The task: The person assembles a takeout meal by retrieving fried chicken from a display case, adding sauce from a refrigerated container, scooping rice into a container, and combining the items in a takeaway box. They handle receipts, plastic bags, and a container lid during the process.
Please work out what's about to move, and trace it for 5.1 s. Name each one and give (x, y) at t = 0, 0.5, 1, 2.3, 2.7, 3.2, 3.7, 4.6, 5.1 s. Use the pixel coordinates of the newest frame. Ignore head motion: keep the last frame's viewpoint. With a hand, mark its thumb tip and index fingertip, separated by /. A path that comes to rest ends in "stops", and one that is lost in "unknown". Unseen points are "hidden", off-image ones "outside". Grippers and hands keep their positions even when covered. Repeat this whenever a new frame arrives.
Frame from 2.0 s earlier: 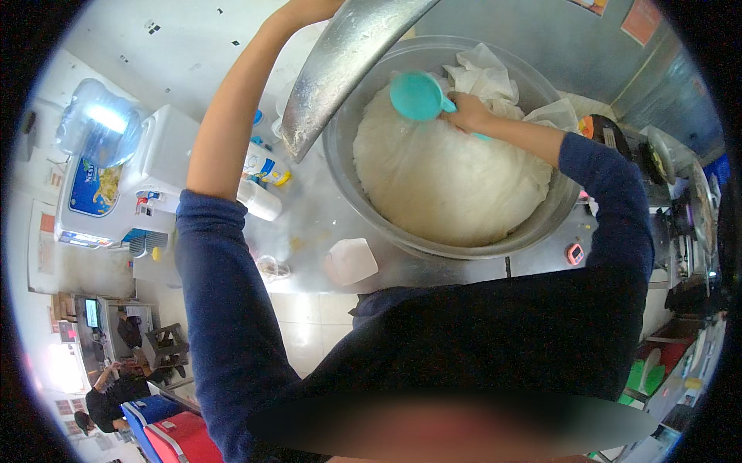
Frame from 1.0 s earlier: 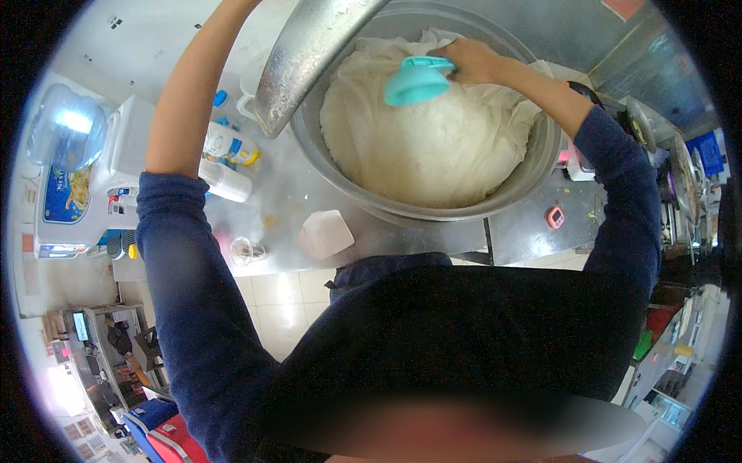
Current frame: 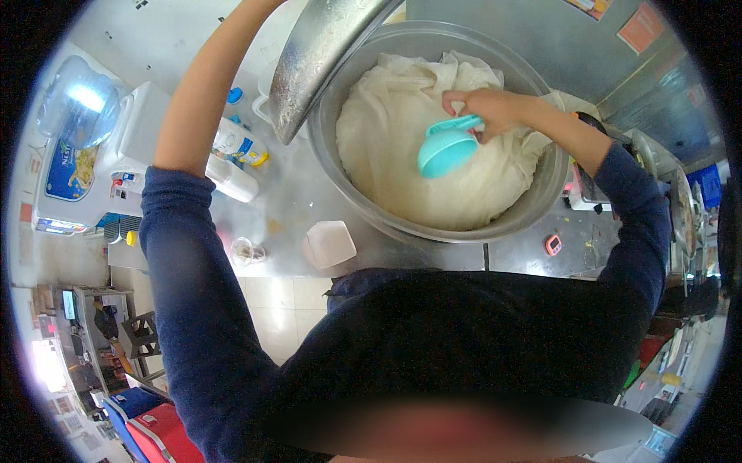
large metal pot lid: (328, 52) (325, 50) (345, 61) (358, 80) (338, 59) (329, 64) (336, 68) hidden hidden
teal rice scoop: (448, 148) (480, 79) (461, 107) (465, 129) (464, 161) (482, 88) (435, 126) (435, 182) (349, 225)
right hand: (486, 146)/(472, 133) (522, 96)/(518, 74) (493, 107)/(483, 91) (499, 123)/(498, 114) (508, 158)/(510, 150) (504, 111)/(526, 112) (462, 139)/(479, 146) (466, 227)/(489, 240) (365, 242)/(373, 233)

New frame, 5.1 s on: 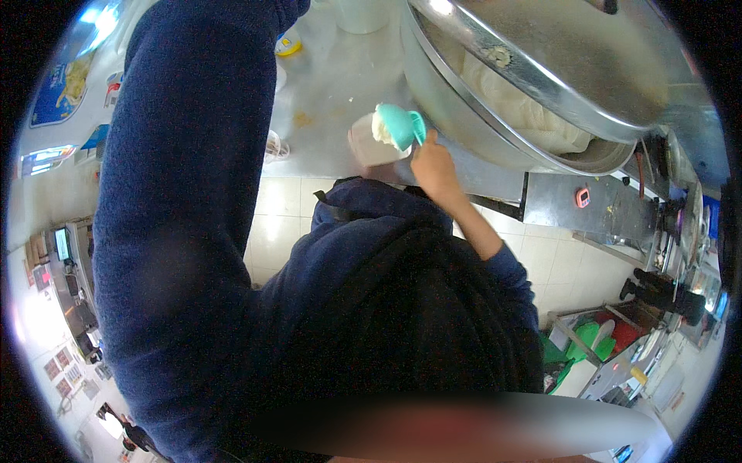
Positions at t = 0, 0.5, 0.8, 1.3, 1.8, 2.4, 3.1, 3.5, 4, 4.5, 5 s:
large metal pot lid: hidden (555, 76) (541, 80) (510, 61) (534, 65) stops
teal rice scoop: (401, 125) (430, 160) (437, 188) (477, 197) (473, 184) (436, 185) hidden hidden hidden hidden hidden
red and white takeaway box: (371, 141) (371, 141) (371, 141) (371, 141) (371, 141) (379, 155) (377, 445) (390, 435) (390, 449) outside (434, 458)
paper order receipt: hidden hidden hidden hidden hidden hidden (396, 439) (404, 415) (400, 428) (415, 439) (428, 447)
right hand: (417, 146)/(427, 138) (430, 190)/(450, 183) (436, 211)/(453, 208) (478, 219)/(490, 212) (482, 199)/(487, 183) (432, 166)/(427, 157) (322, 413)/(321, 412) (350, 421)/(356, 421) (363, 408)/(368, 406) (340, 460)/(336, 458) (325, 457)/(316, 454)

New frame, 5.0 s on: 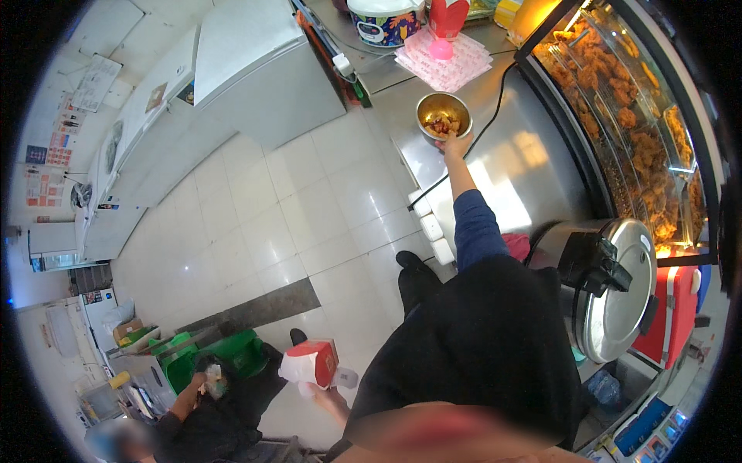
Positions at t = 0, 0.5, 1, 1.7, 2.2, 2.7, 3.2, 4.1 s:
red and white takeaway box: (310, 363) (351, 404) outside (626, 372) (664, 340) (686, 297) (699, 246) (687, 178)
paper order receipt: (344, 377) (386, 392) (463, 446) (606, 361) (652, 329) (673, 295) (686, 255) (680, 193)
small steel bowl of sauced chicken: (444, 118) (421, 190) (356, 434) (596, 430) (634, 394) (682, 332) (692, 299) (704, 198)
left hand: (305, 383)/(309, 375) (354, 424)/(354, 410) outside (630, 366)/(621, 363) (667, 334)/(658, 332) (687, 293)/(680, 294) (700, 243)/(693, 245) (690, 178)/(683, 180)
right hand: (450, 133)/(468, 131) (439, 198)/(443, 175) (351, 422)/(332, 422) (583, 438)/(587, 438) (626, 403)/(624, 404) (677, 344)/(677, 343) (690, 309)/(689, 309) (703, 205)/(701, 198)

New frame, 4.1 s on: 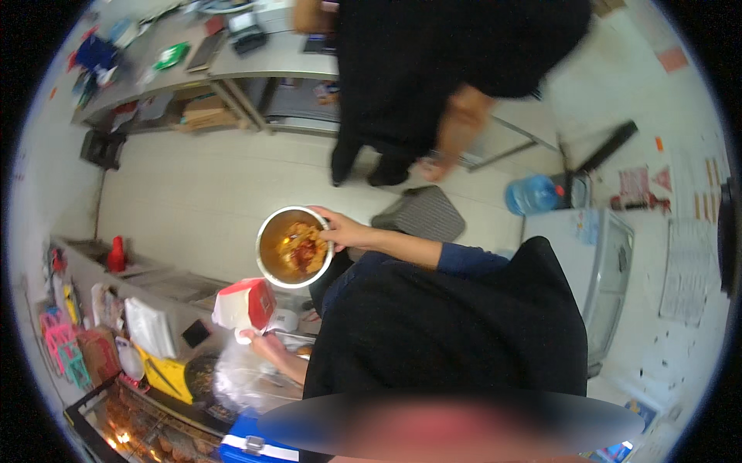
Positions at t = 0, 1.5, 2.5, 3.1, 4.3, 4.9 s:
red and white takeaway box: (245, 306) (85, 302) (75, 313) stops
paper order receipt: (278, 322) hidden (85, 305) stops
small steel bowl of sauced chicken: (294, 247) (73, 274) (72, 297) (71, 306) stops
left hand: (236, 330)/(249, 322) (92, 309)/(101, 306) (99, 299)/(98, 309) (97, 302)/(100, 313) (86, 334)/(84, 342) (100, 324)/(99, 334)
right hand: (320, 237)/(310, 206) (85, 254)/(84, 246) (78, 281)/(79, 283) (74, 273)/(79, 275) (78, 270)/(80, 273) (87, 270)/(87, 276)

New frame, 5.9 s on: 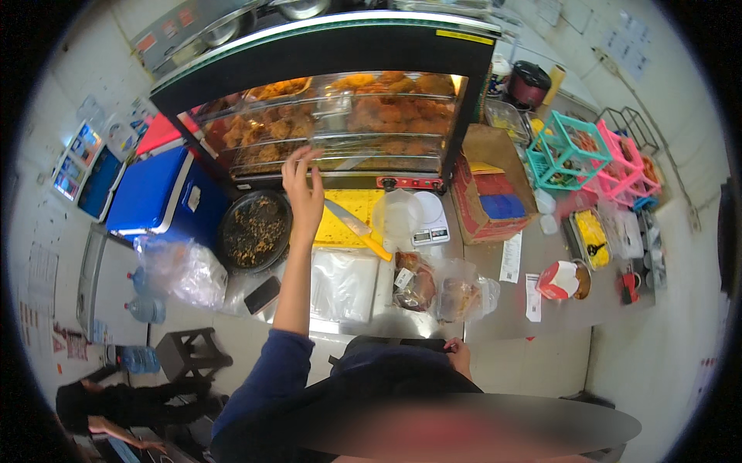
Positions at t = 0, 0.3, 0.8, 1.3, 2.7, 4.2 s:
left hand: (315, 168)/(321, 155) (383, 28)/(390, 20) outside outside outside outside
right hand: (446, 356)/(447, 348) (450, 355)/(450, 350) (481, 332)/(481, 328) (537, 81)/(532, 76) outside outside

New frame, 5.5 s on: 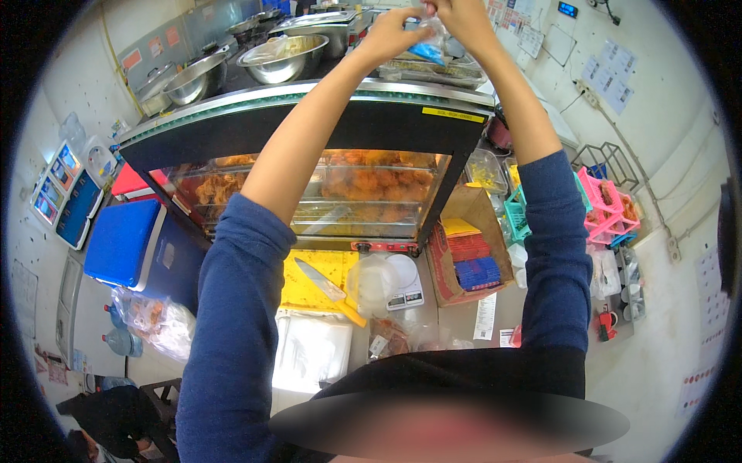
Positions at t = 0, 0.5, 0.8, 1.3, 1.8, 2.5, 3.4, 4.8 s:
clear plastic glove: hidden (437, 15) (466, 23) (521, 47) (418, 274) (417, 392) (528, 375) (571, 341)
left hand: (430, 34)/(425, 16) (404, 17)/(402, 16) (416, 37)/(416, 29) (393, 41)/(397, 27) (355, 264)/(365, 259) (399, 380)/(402, 368) (520, 381)/(518, 377) (577, 359)/(573, 358)

